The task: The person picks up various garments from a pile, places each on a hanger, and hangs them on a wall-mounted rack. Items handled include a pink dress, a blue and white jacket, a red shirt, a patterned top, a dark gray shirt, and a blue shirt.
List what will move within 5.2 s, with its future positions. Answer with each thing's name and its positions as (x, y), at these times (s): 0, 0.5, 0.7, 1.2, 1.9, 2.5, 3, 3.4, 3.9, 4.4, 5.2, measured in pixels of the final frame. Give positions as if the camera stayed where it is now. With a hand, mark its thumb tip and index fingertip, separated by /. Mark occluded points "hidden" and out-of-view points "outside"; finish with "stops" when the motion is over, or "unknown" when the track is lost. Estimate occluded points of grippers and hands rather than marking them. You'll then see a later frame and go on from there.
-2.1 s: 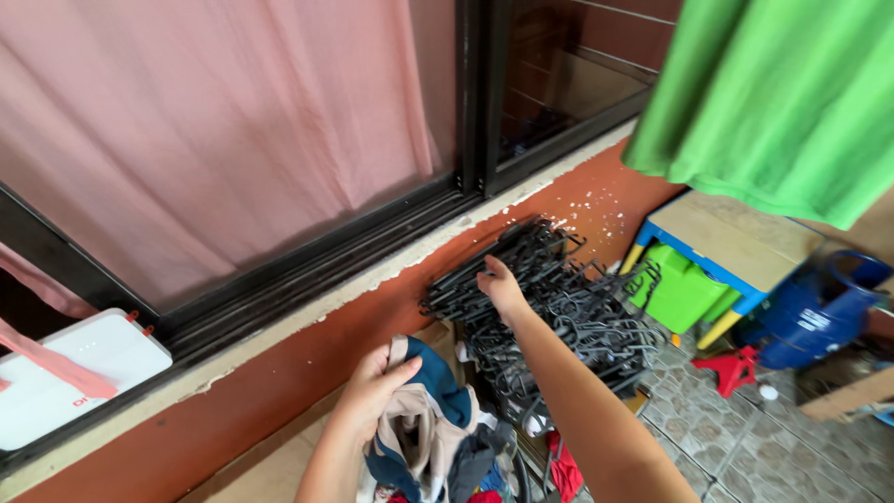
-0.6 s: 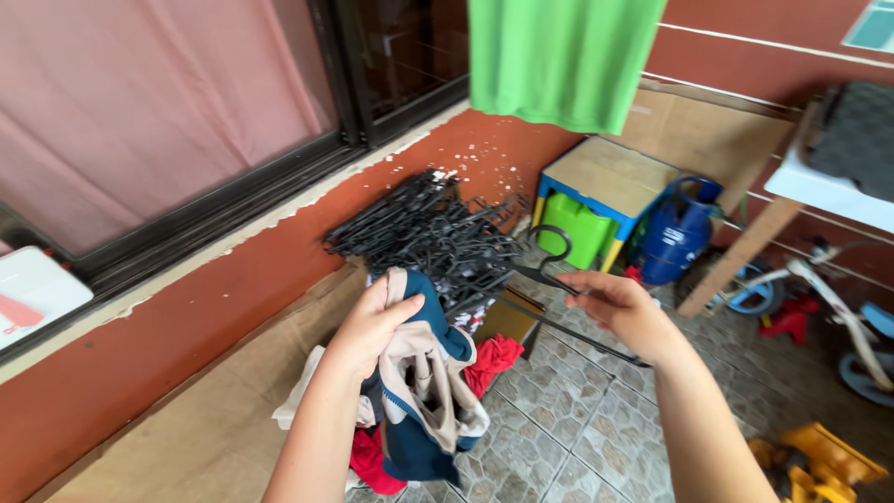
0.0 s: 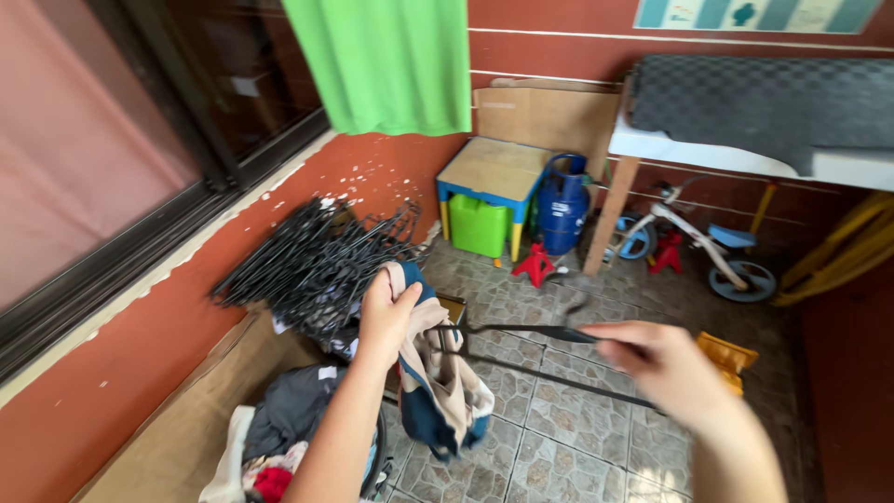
blue, white and beige zip jacket: (439, 374) (467, 352) (480, 344) (499, 357) (571, 347) (605, 382) (615, 372) (780, 404) outside outside outside
black plastic hanger: (556, 342) (529, 327) (538, 322) (561, 316) (600, 292) (617, 305) (659, 305) (819, 312) outside outside outside
left hand: (419, 286)/(413, 274) (491, 299)/(477, 277) (497, 303)/(494, 290) (509, 291)/(501, 280) (538, 285)/(532, 275) (564, 309)/(558, 300) (557, 287)/(557, 278) (698, 287)/(695, 276) outside outside outside
right hand: (603, 353)/(588, 330) (542, 331)/(538, 314) (553, 328)/(545, 310) (546, 397)/(554, 382) (702, 333)/(684, 318) (695, 326)/(703, 310) (759, 334)/(754, 315) outside outside unknown

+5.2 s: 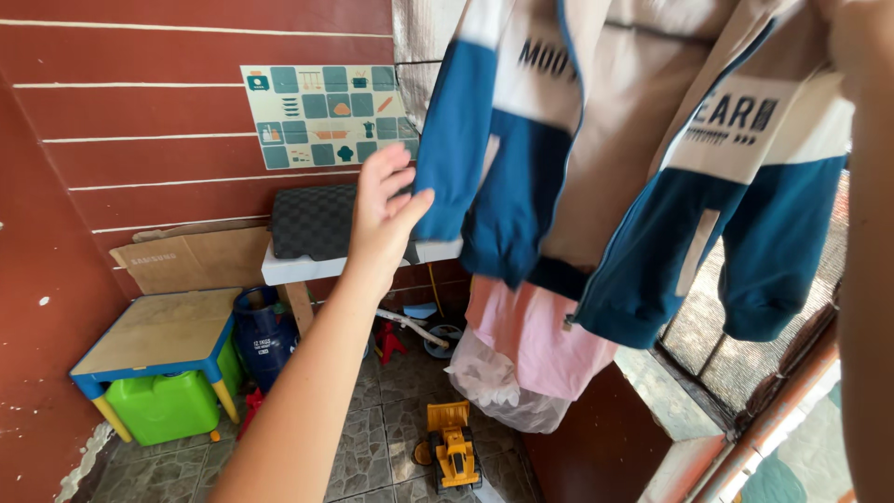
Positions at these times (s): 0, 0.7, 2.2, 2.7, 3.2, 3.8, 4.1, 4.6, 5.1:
blue, white and beige zip jacket: (629, 147) (625, 166) (597, 205) (613, 207) (626, 210) (620, 212) (620, 213) (617, 214) (624, 207)
left hand: (432, 198)/(401, 148) (524, 287)/(513, 264) (587, 371)/(584, 339) (593, 366)/(590, 362) (596, 370)/(593, 367) (596, 371)/(595, 370) (594, 402)/(595, 369) (579, 366)/(576, 365) (578, 363)/(576, 360)
right hand: (809, 3)/(812, 10) (691, 250)/(736, 211) (603, 379)/(604, 379) (586, 391)/(585, 398) (591, 391)/(605, 381) (620, 401)/(607, 385) (602, 393)/(606, 384) (581, 413)/(585, 403) (584, 389)/(574, 389)

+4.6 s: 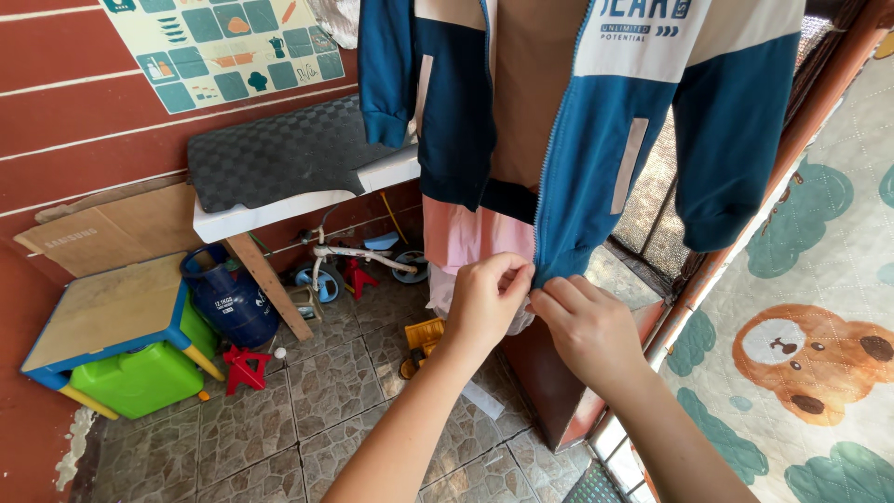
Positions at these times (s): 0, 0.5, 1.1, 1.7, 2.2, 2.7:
blue, white and beige zip jacket: (552, 101) (561, 94) (545, 98) (549, 110) (519, 111) (517, 110)
left hand: (530, 268)/(528, 268) (531, 265)/(529, 263) (470, 213)/(471, 209) (519, 253)/(521, 253) (520, 260)/(522, 262) (510, 265)/(510, 263)
right hand: (536, 312)/(539, 302) (539, 289)/(531, 292) (535, 284)/(531, 284) (540, 268)/(532, 276) (539, 270)/(531, 277) (516, 292)/(526, 287)

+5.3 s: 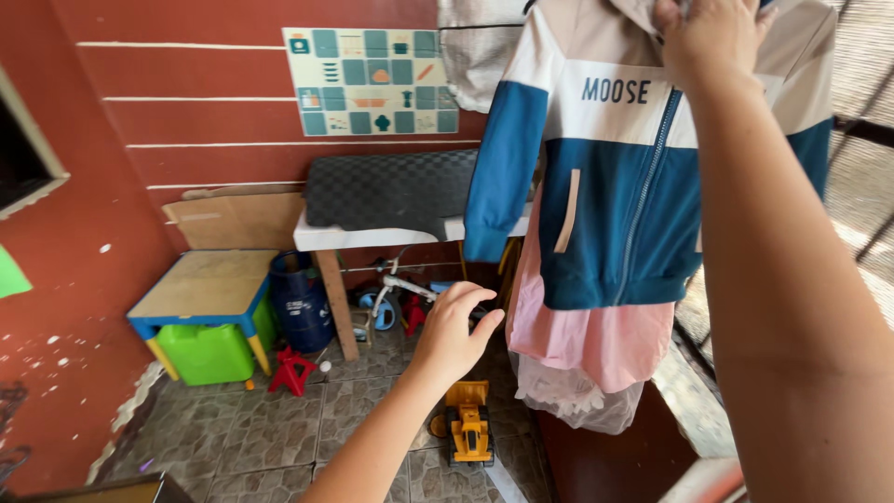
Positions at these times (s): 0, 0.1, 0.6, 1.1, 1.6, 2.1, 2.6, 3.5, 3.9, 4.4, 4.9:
blue, white and beige zip jacket: hidden (616, 138) (613, 135) (451, 226) stops
left hand: (499, 312)/(489, 294) (493, 314)/(482, 292) (500, 342)/(489, 309) (444, 379)/(433, 341) (213, 421)/(186, 381) outside outside outside outside outside outside

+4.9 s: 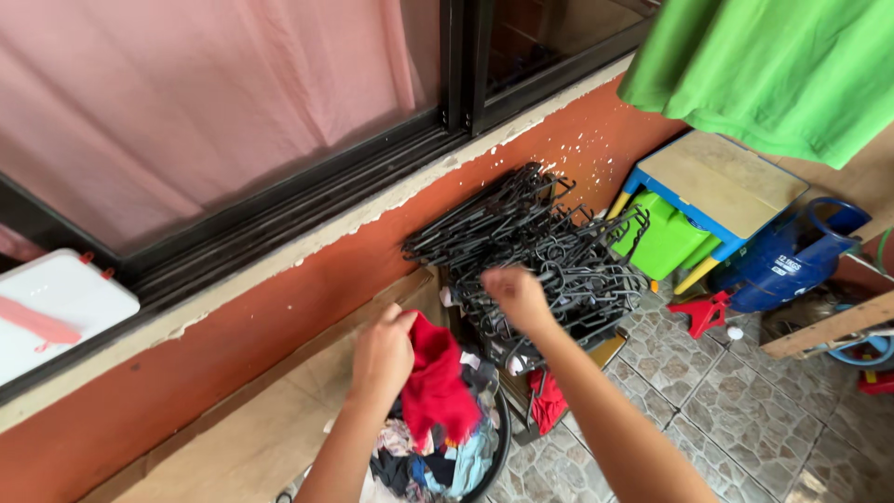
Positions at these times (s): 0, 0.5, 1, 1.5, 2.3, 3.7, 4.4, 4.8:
red T-shirt: (436, 384) (417, 348) (442, 389) outside outside outside outside outside
black plastic hanger: hidden (502, 222) (526, 201) (688, 364) outside outside outside outside
left hand: (403, 333)/(412, 316) (405, 324)/(408, 301) (410, 339)/(422, 314) (494, 392)/(506, 358) (735, 437)/(764, 423) outside outside outside/(891, 497)
right hand: (486, 286)/(483, 280) (510, 220)/(512, 215) (568, 188)/(574, 176) (713, 307)/(713, 294) outside outside outside outside

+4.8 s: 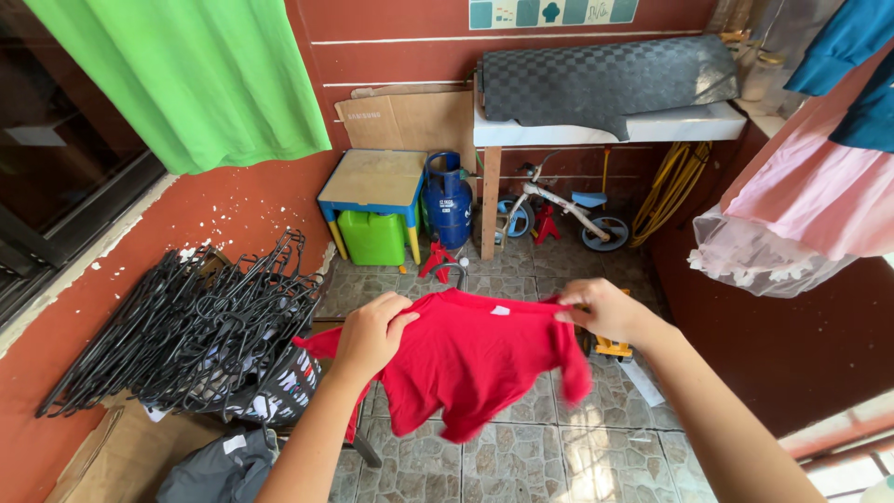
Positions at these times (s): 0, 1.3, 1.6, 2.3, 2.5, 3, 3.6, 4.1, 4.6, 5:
red T-shirt: (468, 352) (522, 308) (527, 314) (530, 309) (520, 297) (610, 289) outside outside outside outside
black plastic hanger: (464, 284) (527, 207) (556, 203) (517, 193) (503, 193) (613, 174) outside outside outside hidden
left hand: (414, 312)/(409, 306) (432, 261)/(428, 258) (400, 231)/(396, 228) (451, 232)/(444, 227) (445, 232)/(438, 227) (542, 208)/(532, 205) (717, 166)/(706, 148) outside (850, 24)/outside (837, 58)/outside
right hand: (553, 317)/(556, 309) (590, 264)/(586, 241) (627, 240)/(629, 232) (660, 270)/(676, 229) (729, 253)/(720, 234) (743, 220)/(744, 216) outside outside outside outside

